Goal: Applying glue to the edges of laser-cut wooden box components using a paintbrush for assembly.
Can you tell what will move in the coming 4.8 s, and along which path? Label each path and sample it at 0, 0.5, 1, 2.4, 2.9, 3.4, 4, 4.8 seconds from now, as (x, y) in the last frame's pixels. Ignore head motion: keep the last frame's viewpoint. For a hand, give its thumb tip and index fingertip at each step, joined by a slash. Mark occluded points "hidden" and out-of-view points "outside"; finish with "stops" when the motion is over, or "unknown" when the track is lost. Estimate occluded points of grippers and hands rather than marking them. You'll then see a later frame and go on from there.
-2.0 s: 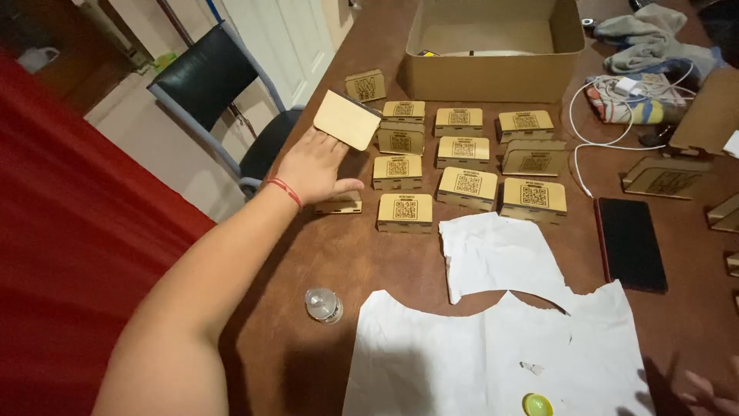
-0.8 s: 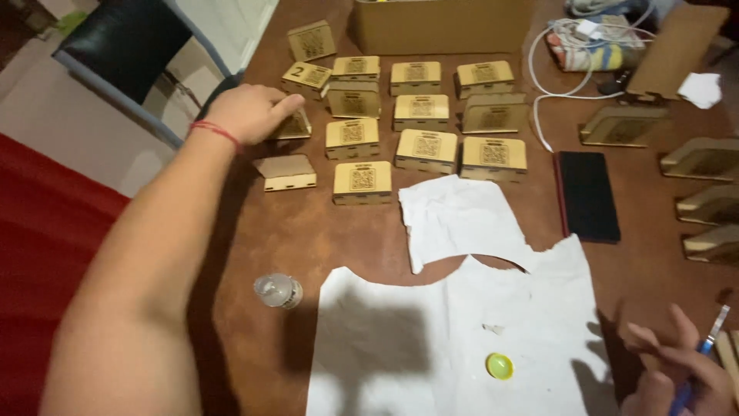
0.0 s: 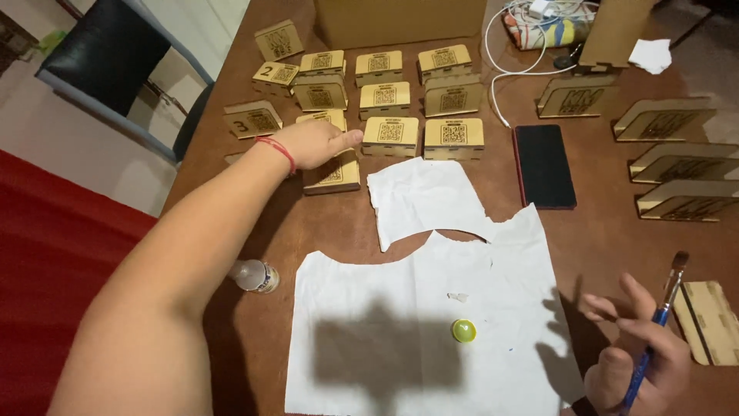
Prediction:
wooden QR code holder: (322, 119) (322, 119) (322, 119) (326, 128) (330, 151) (320, 115) (322, 139) (323, 140)
blue paintbrush: (656, 327) (655, 328) (638, 323) (649, 320) (644, 317) (635, 314) (635, 344) (632, 347)
left hand: (363, 131)/(333, 162) (368, 224)/(335, 213) (359, 217)/(323, 208) (348, 85)/(324, 119) (361, 128)/(330, 153) (359, 159)/(324, 151) (351, 110)/(324, 125) (519, 107)/(458, 132)
right hand: (616, 348)/(624, 324) (618, 352)/(624, 324) (603, 344)/(606, 319) (608, 354)/(605, 335) (609, 358)/(603, 332) (605, 348)/(595, 326) (605, 363)/(601, 334) (603, 377)/(597, 352)

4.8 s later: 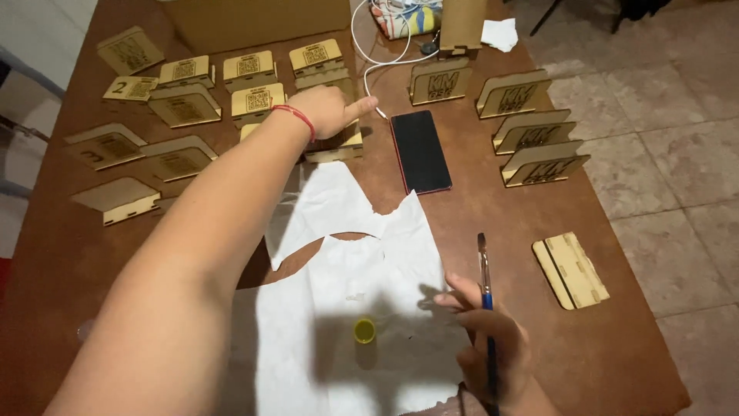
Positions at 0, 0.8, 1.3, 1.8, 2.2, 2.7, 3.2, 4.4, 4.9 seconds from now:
wooden QR code holder: (336, 141) (336, 157) (343, 152) (345, 111) (350, 167) (348, 160) (347, 154) (342, 140) (340, 137)
blue paintbrush: (488, 314) (490, 313) (478, 314) (471, 319) (470, 321) (467, 323) (473, 321) (474, 316) (480, 294)
small torn white paper: (320, 208) (279, 153) (314, 167) (315, 194) (329, 214) (337, 238) (312, 224) stops
left hand: (377, 98)/(329, 130) (379, 248)/(348, 192) (372, 178)/(354, 170) (352, 4)/(358, 33) (392, 137)/(351, 172) (389, 154)/(371, 179) (390, 91)/(361, 119) (371, 94)/(348, 120) (194, 10)/(195, 26)
right hand: (467, 350)/(463, 326) (466, 344)/(465, 334) (442, 342)/(451, 321) (440, 339)/(443, 311) (435, 337)/(442, 315) (435, 340)/(440, 317) (445, 333)/(447, 321) (454, 351)/(451, 329) (463, 344)/(455, 319)

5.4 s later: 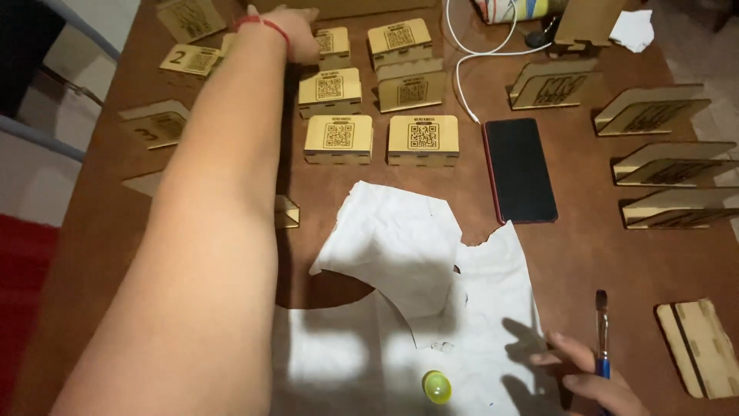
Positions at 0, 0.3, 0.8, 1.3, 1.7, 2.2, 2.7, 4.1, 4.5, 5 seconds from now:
wooden QR code holder: (330, 45) (328, 39) (405, 109) (441, 407) (399, 369) (391, 373) (365, 406) outside outside outside
blue paintbrush: (603, 358) (605, 356) (623, 409) outside (497, 389) (502, 382) outside outside outside outside
left hand: (311, 57)/(317, 10) (305, 64)/(317, 6) (358, 150)/(382, 26) (409, 415)/(347, 318) (411, 366)/(385, 298) (344, 323)/(363, 277) (394, 377)/(364, 332) outside/(350, 397) outside/(359, 385) outside
right hand: (572, 396)/(554, 358) (576, 402)/(561, 368) (570, 396)/(581, 373) (507, 369)/(533, 347) (455, 357)/(478, 348) (455, 340)/(472, 334) (406, 400)/(446, 400) outside outside outside/(518, 401)

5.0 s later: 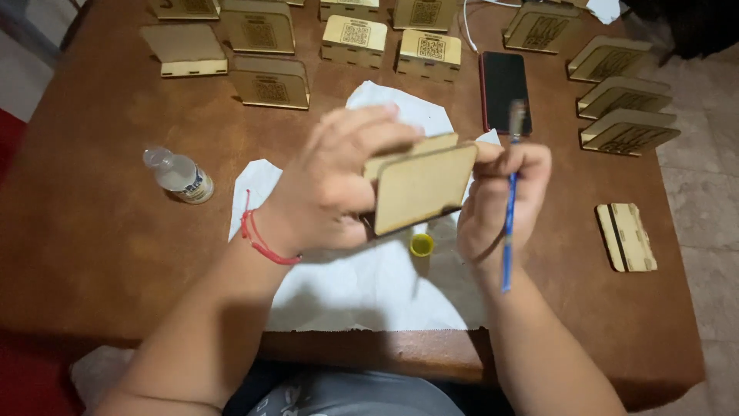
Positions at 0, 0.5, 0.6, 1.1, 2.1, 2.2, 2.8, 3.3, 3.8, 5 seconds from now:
wooden QR code holder: (420, 185) (424, 236) (427, 240) (428, 228) (420, 196) (419, 199) (421, 191) (412, 165) (416, 141) (430, 143)
blue paintbrush: (510, 202) (494, 196) (495, 198) (502, 218) (496, 198) (496, 199) (500, 212) (526, 199) (488, 201) (508, 192)
left hand: (397, 209)/(390, 201) (436, 255)/(423, 216) (436, 263)/(432, 217) (404, 221)/(444, 183) (399, 212)/(421, 143) (416, 227)/(420, 148) (395, 190)/(423, 139) (404, 187)/(393, 110) (398, 159)/(382, 119) (422, 191)/(398, 140)
right hand: (489, 182)/(502, 170) (466, 158)/(475, 174) (469, 160)/(475, 174) (449, 292)/(489, 224) (412, 259)/(477, 211) (412, 261)/(478, 210) (412, 256)/(477, 216) (451, 222)/(518, 185) (439, 192)/(483, 186) (485, 166)/(510, 165)

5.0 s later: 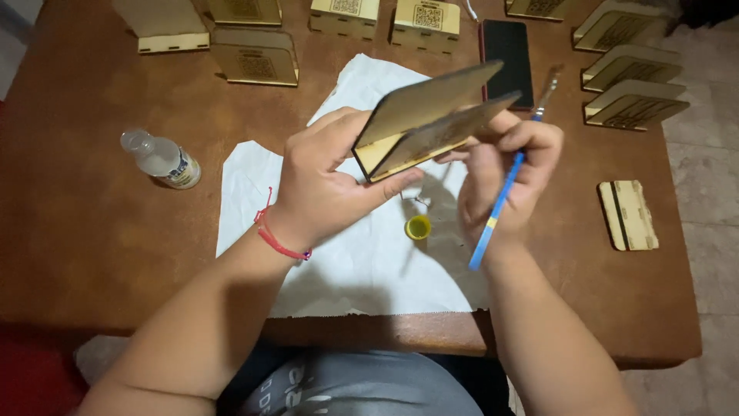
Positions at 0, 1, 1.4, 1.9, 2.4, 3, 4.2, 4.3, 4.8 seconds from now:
wooden QR code holder: (430, 122) (412, 97) (411, 95) (388, 66) (428, 108) (483, 95) (411, 134) stops
blue paintbrush: (512, 173) (577, 144) (582, 152) (561, 151) (532, 169) (558, 160) (470, 151) (472, 152) (494, 149)
yellow bottle cap: (417, 226) (417, 226) (417, 226) (417, 226) (417, 226) (417, 226) (219, 233) (210, 233) (204, 232)
left hand: (421, 174)/(395, 120) (396, 144)/(384, 116) (391, 143)/(382, 115) (357, 116)/(361, 79) (403, 142)/(408, 119) (420, 220)/(421, 190) (227, 256)/(221, 216) (219, 258)/(213, 216) (222, 252)/(207, 214)
right hand: (487, 146)/(514, 144) (530, 135)/(493, 137) (511, 138)/(484, 136) (538, 113)/(538, 110) (450, 147)/(495, 119) (497, 110)/(538, 100) (445, 151)/(461, 124) (448, 150)/(463, 122) (471, 140)/(490, 114)

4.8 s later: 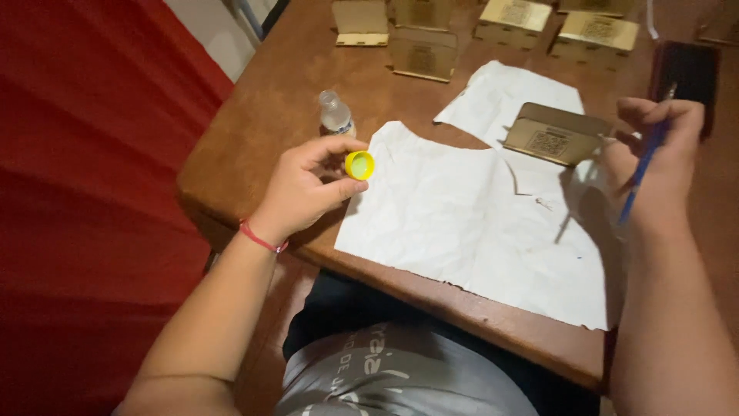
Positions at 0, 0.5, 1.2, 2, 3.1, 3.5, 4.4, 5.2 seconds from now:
wooden holder with KM logo: outside outside outside outside outside outside outside (564, 145)
blue paintbrush: (647, 159) (664, 145) (652, 150) (646, 156) outside outside outside (663, 206)
yellow bottle cap: (359, 165) (486, 213) (547, 230) (533, 227) stops
left hand: (366, 186)/(366, 152) (480, 234)/(493, 205) (545, 245)/(566, 221) (524, 242)/(538, 217) (525, 183)/(530, 190) (525, 189)/(531, 195) (543, 192)/(540, 127) (534, 177)/(535, 127)
right hand: (620, 146)/(651, 121) (632, 128)/(672, 108) (648, 122)/(674, 93) (634, 122)/(657, 102) outside outside outside (604, 182)/(651, 198)

